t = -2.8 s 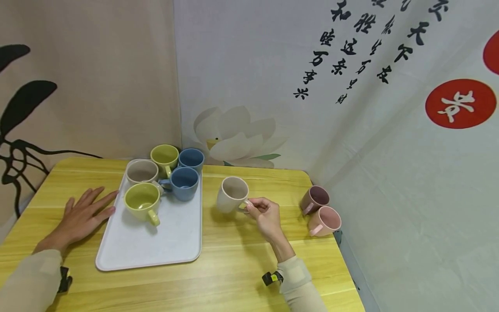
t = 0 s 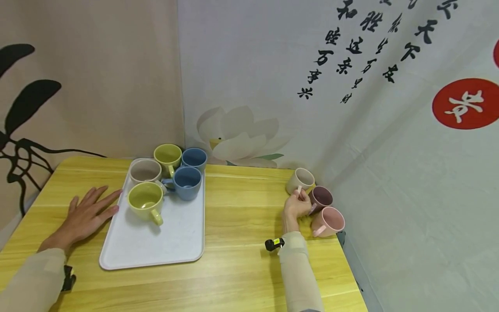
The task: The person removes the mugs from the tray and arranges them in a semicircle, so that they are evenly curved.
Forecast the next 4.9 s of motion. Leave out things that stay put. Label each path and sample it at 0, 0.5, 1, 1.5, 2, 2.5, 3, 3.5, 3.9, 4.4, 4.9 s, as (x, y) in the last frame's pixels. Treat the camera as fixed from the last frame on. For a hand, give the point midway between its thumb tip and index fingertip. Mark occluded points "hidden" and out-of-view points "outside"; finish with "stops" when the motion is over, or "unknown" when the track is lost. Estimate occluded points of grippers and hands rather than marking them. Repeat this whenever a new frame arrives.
right hand: (293, 190) (296, 192) (297, 193) (296, 193) (294, 194) (267, 193) (219, 201) (182, 208) (163, 215) (154, 219) (151, 216)

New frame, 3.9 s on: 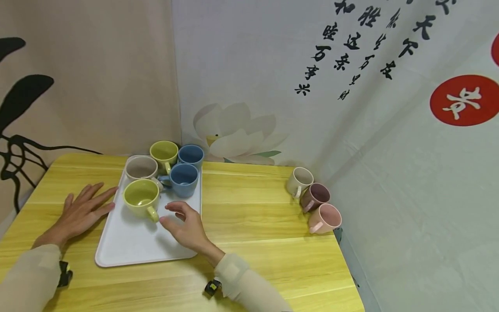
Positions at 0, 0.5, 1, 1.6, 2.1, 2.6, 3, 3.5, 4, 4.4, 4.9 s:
yellow-green mug: (142, 198) (142, 198) (142, 197) (142, 197) (142, 200) (143, 205) (150, 203) (166, 201) (184, 198) (200, 195) (221, 190)
right hand: (159, 212) (150, 216) (147, 213) (148, 213) (150, 214) (153, 217) (162, 217) (178, 215) (195, 213) (208, 211) (227, 205)

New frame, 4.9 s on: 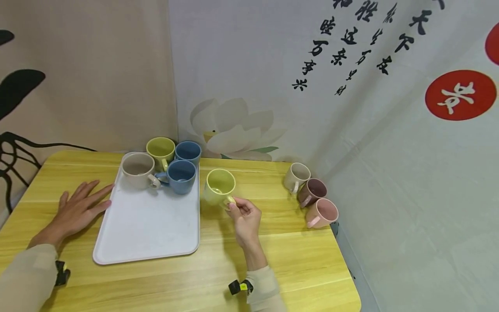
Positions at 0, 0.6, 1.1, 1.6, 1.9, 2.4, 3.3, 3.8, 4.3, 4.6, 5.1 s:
yellow-green mug: (219, 186) (243, 180) (258, 174) (269, 171) (272, 169) (276, 167) stops
right hand: (225, 202) (245, 192) (260, 185) (268, 180) (272, 179) (275, 177) (277, 178) (276, 178) (272, 183) (263, 185) (218, 191)

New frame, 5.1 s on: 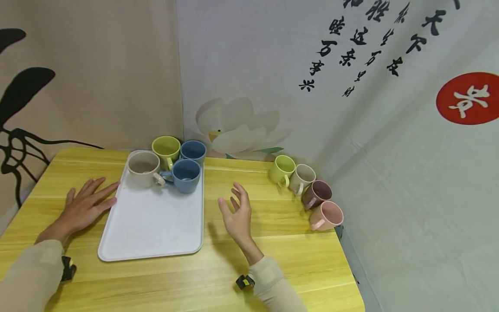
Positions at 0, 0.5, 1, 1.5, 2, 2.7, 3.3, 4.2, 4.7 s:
beige mug: (144, 168) (144, 168) (144, 168) (144, 168) (144, 168) (143, 168) (145, 172) (147, 189) (150, 202)
right hand: (222, 191) (183, 196) (163, 194) (155, 187) (151, 186) (148, 184) (149, 187) (157, 205) (165, 217)

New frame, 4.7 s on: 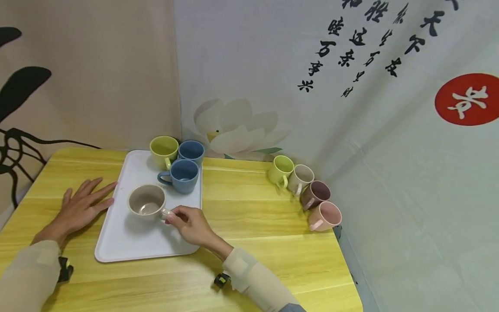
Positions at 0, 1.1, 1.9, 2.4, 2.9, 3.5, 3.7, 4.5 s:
beige mug: (147, 203) (202, 201) (247, 184) (258, 176) (260, 171) stops
right hand: (162, 218) (213, 218) (250, 200) (259, 191) (261, 185) (263, 183) stops

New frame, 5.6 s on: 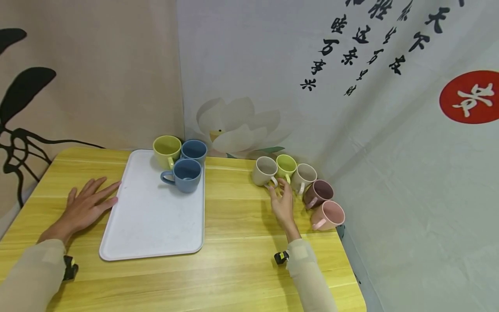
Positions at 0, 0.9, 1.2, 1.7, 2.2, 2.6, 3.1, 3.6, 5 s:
right hand: (270, 183) (250, 185) (234, 187) (194, 194) (162, 192) (155, 186) (153, 182) (151, 180) (182, 198)

